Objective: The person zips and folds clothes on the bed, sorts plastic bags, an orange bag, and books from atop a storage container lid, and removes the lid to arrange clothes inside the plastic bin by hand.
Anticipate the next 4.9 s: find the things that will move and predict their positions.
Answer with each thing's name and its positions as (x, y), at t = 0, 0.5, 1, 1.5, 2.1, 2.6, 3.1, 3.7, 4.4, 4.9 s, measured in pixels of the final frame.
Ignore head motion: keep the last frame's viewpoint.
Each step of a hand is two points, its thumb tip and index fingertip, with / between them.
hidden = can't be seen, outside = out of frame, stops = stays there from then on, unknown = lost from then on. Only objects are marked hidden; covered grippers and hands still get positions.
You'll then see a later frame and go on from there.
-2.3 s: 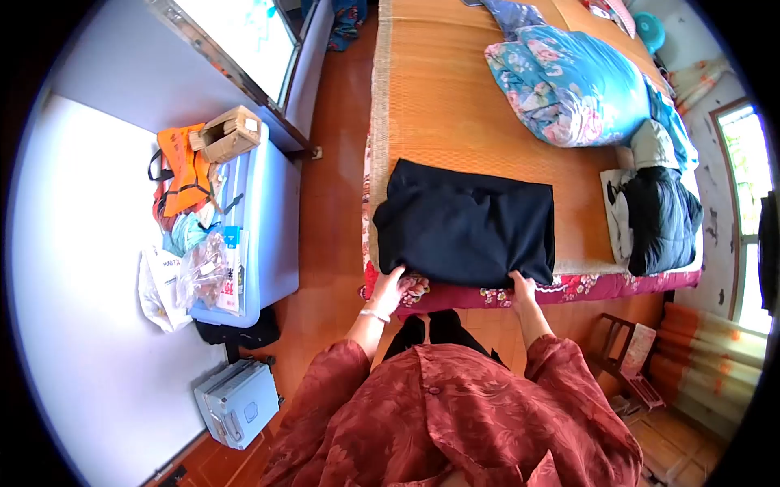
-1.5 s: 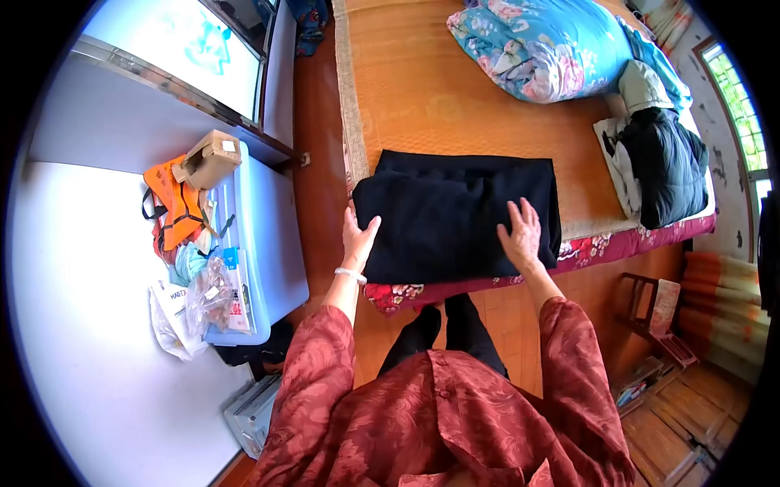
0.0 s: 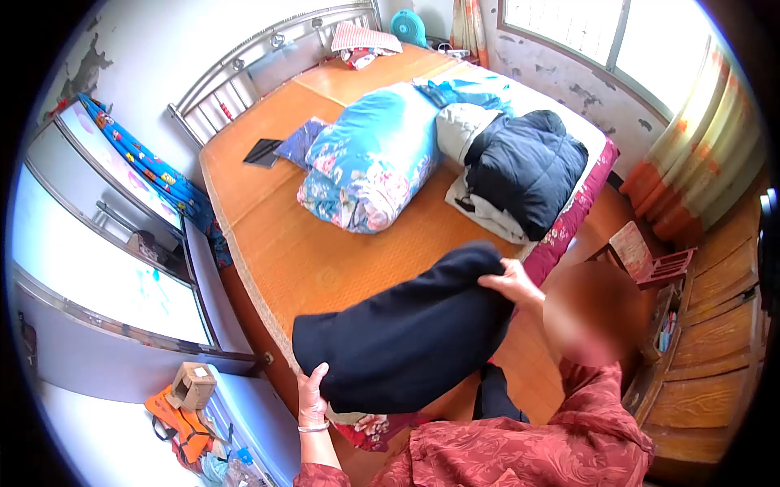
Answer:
folded black garment: (408, 335) (528, 152) (534, 162) stops
clear plastic bag of food: (241, 475) (241, 475) (241, 475) (241, 475) (241, 475) (241, 475) (252, 486) outside outside outside
left hand: (326, 367)/(317, 348) (515, 178)/(498, 166) (419, 373)/(416, 368) outside outside outside outside outside outside outside
right hand: (481, 279)/(480, 269) (587, 89)/(601, 76) (547, 221)/(550, 206) (386, 390)/(375, 383) (324, 440)/(321, 434) outside/(249, 480) outside/(240, 484) outside outside outside

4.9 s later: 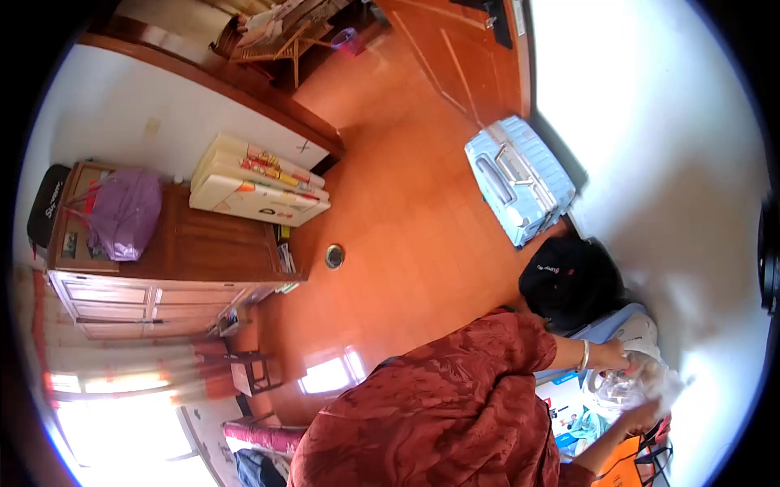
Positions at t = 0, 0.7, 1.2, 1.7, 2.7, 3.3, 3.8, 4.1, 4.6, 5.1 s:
clear plastic bag of food: (628, 385) (651, 393) (642, 387) (654, 399) (648, 424) (620, 435) (600, 428) (600, 435) stops
white plastic shopping bag: (628, 359) (638, 385) (638, 395) (640, 424) (647, 449) (623, 473) (603, 463) (595, 473) stops
orange tote bag: (619, 465) (619, 465) (619, 465) (619, 465) (619, 465) outside outside (628, 463) (603, 446) (607, 454)
left hand: (627, 369)/(625, 363) (631, 397)/(629, 400) (602, 427)/(617, 406) (658, 370)/(654, 370) (644, 414)/(639, 417) (627, 427)/(622, 431) (604, 421)/(604, 420) (605, 431)/(602, 431) (605, 437)/(601, 439) (603, 436)/(596, 438)
right hand: (651, 405)/(650, 411) (642, 425)/(644, 422) (648, 420)/(649, 419) (648, 452)/(641, 452) (613, 449)/(622, 446) outside outside (589, 476)/(590, 474) (562, 457)/(573, 456) outside

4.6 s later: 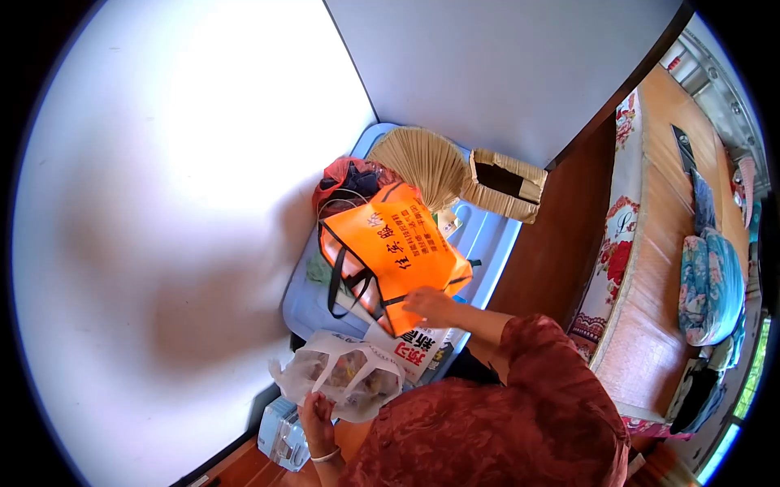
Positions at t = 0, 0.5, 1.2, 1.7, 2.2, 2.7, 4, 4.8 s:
clear plastic bag of food: (331, 373) (332, 372) (322, 418) outside outside outside hidden outside
white plastic shopping bag: (344, 375) (341, 371) (328, 410) outside outside outside hidden outside
orange tote bag: (392, 256) (403, 226) (412, 170) stops
left hand: (312, 393)/(316, 397) (315, 393)/(320, 398) (308, 445)/(310, 445) outside outside outside unknown
right hand: (416, 322)/(407, 310) (452, 197)/(457, 191) (468, 285)/(468, 272) (457, 328)/(455, 321) (401, 413)/(398, 411) outside outside outside

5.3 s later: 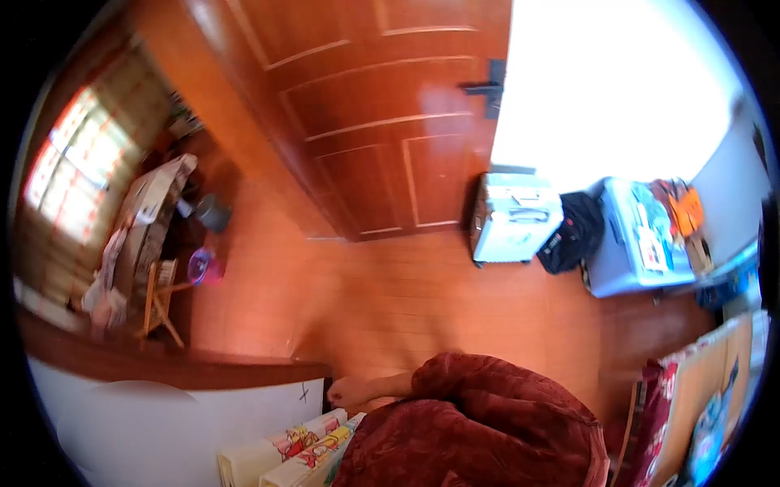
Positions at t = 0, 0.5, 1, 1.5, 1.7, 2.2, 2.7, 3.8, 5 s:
orange tote bag: (685, 207) (685, 207) (685, 207) (685, 207) (685, 207) (685, 207) (685, 207) (684, 208) (667, 198)
left hand: (202, 475)/(192, 474) (284, 328)/(272, 314) (498, 292)/(502, 277) (634, 312)/(632, 304) (645, 309)/(642, 304) (657, 265)/(657, 262) (660, 252)/(656, 250) (669, 255)/(664, 254) (674, 213)/(667, 210)
right hand: (340, 402)/(339, 399) (467, 330)/(466, 334) (535, 392)/(533, 395) (590, 397)/(586, 400) (616, 382)/(611, 383) (653, 344)/(650, 345) (667, 293)/(666, 294) (693, 225)/(688, 231) (677, 236)/(677, 236)

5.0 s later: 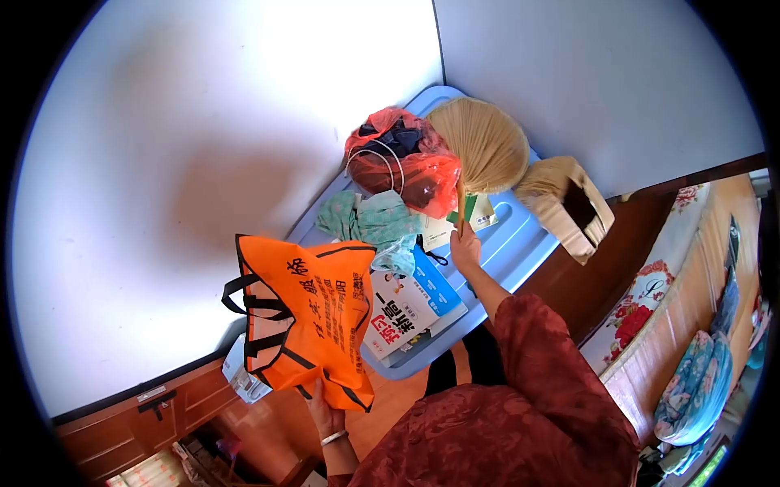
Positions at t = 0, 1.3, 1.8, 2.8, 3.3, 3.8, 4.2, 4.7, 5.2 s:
orange tote bag: (307, 317) (333, 311) (343, 319) (368, 263) (368, 263) (368, 263) (368, 263) (313, 274) (316, 285)
palm leaf fan: (478, 146) (681, 329) (679, 312) (664, 362) stops
cream and green book: (459, 219) (459, 219) (459, 219) (459, 219) (459, 219) (434, 213) (419, 202) (384, 216) (422, 208)
left hand: (319, 380)/(311, 365) (332, 403)/(324, 381) (376, 416)/(364, 392) (374, 365)/(371, 346) (340, 354)/(333, 341) (322, 341)/(317, 329) (315, 337)/(316, 318) (333, 332)/(336, 315) (332, 338)/(317, 321)
right hand: (455, 233)/(460, 225) (610, 402)/(605, 401) (624, 378)/(615, 382) (618, 365)/(625, 360) (495, 258)/(505, 233) (452, 282)/(453, 263) (443, 280)/(452, 252) (418, 317)/(410, 295) (449, 271)/(456, 246)

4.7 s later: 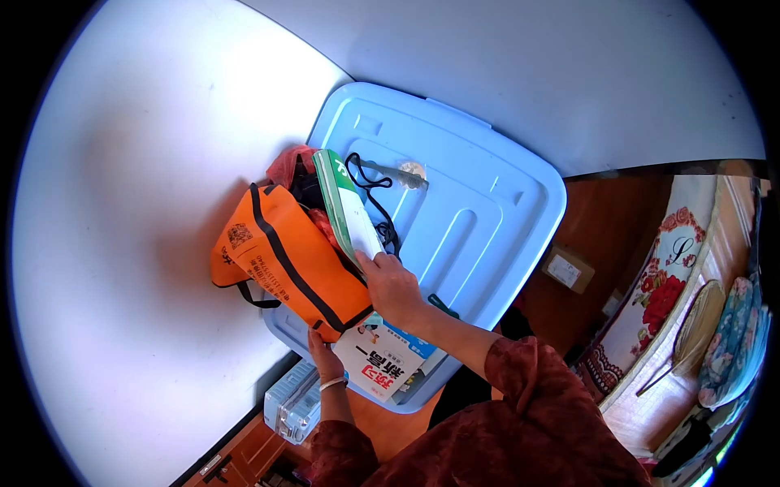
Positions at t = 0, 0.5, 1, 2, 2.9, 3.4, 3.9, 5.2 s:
orange tote bag: (290, 258) (290, 259) (288, 261) (326, 265) stops
cream and green book: (347, 209) (386, 214) (437, 248) (521, 364) (480, 440) (359, 473) (370, 428) (389, 346)
left hand: (311, 330)/(317, 319) (306, 326)/(297, 317) (347, 302)/(315, 280) (473, 401)/(470, 370) (384, 420)/(411, 391) unknown
right hand: (374, 279)/(362, 252) (405, 246)/(413, 230) (477, 279)/(471, 252) (578, 400)/(571, 375) outside (444, 481)/(433, 484) (409, 439)/(396, 418) (392, 302)/(383, 296)

